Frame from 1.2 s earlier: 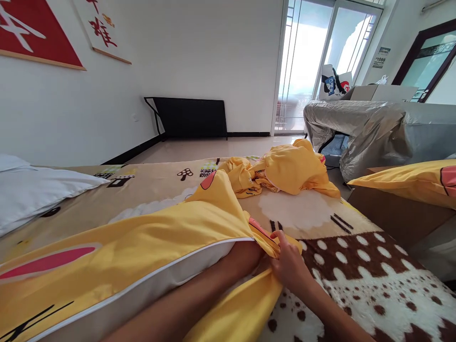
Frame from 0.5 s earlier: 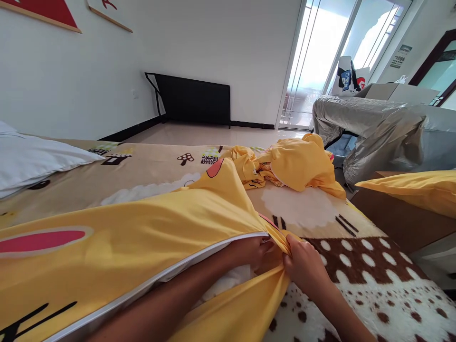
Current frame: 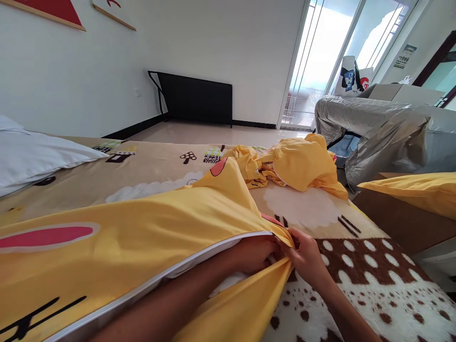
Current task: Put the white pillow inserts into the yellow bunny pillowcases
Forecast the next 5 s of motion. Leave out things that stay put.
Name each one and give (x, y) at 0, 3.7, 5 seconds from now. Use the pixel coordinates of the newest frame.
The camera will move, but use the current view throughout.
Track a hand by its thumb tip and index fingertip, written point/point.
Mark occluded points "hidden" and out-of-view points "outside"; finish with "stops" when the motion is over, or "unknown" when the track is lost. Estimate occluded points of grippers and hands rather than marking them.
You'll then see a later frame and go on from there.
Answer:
yellow bunny pillowcase: (146, 242) (154, 248) (148, 249)
left hand: (272, 264)/(286, 261) (276, 247)/(283, 246) (277, 243)/(287, 235)
right hand: (286, 246)/(282, 244) (285, 248)/(277, 242) (280, 236)/(280, 232)

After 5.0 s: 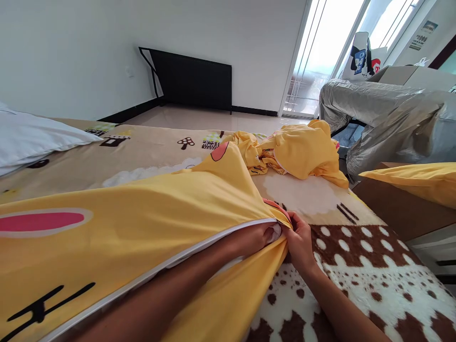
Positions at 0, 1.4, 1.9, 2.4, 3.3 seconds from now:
white pillow insert: (224, 268) hidden (230, 264) (235, 258) (239, 259)

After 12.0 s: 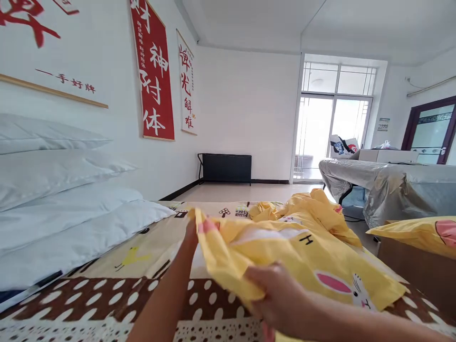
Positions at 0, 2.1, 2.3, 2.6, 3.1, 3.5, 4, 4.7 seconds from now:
yellow bunny pillowcase: (292, 261) hidden hidden (229, 295) (230, 279) (244, 265) (248, 263) (246, 258)
white pillow insert: (264, 234) hidden hidden (223, 255) (217, 253) (222, 259) (216, 257) (219, 264)

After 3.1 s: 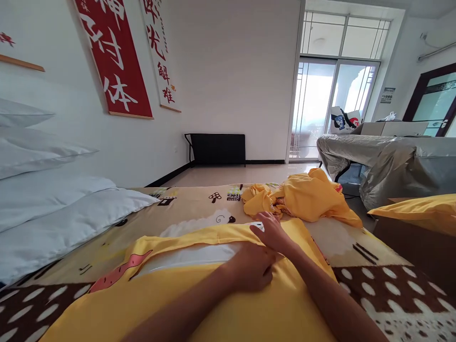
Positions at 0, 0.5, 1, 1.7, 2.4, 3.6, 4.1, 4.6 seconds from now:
yellow bunny pillowcase: (210, 290) (230, 267) (233, 266) (232, 258) (231, 262) stops
white pillow insert: (192, 257) (198, 266) (189, 264) (194, 272) (190, 274) hidden hidden (190, 275)
left hand: (268, 270)/(268, 272) (270, 276)/(269, 283) (282, 266)/(287, 262) (287, 252)/(296, 243) (290, 250)/(295, 249) unknown
right hand: (253, 227)/(251, 223) (271, 245)/(262, 234) (294, 231)/(284, 231) (289, 230)/(281, 224) (294, 235)/(287, 229) (293, 227)/(288, 226) (294, 231)/(286, 225) (296, 228)/(288, 224)

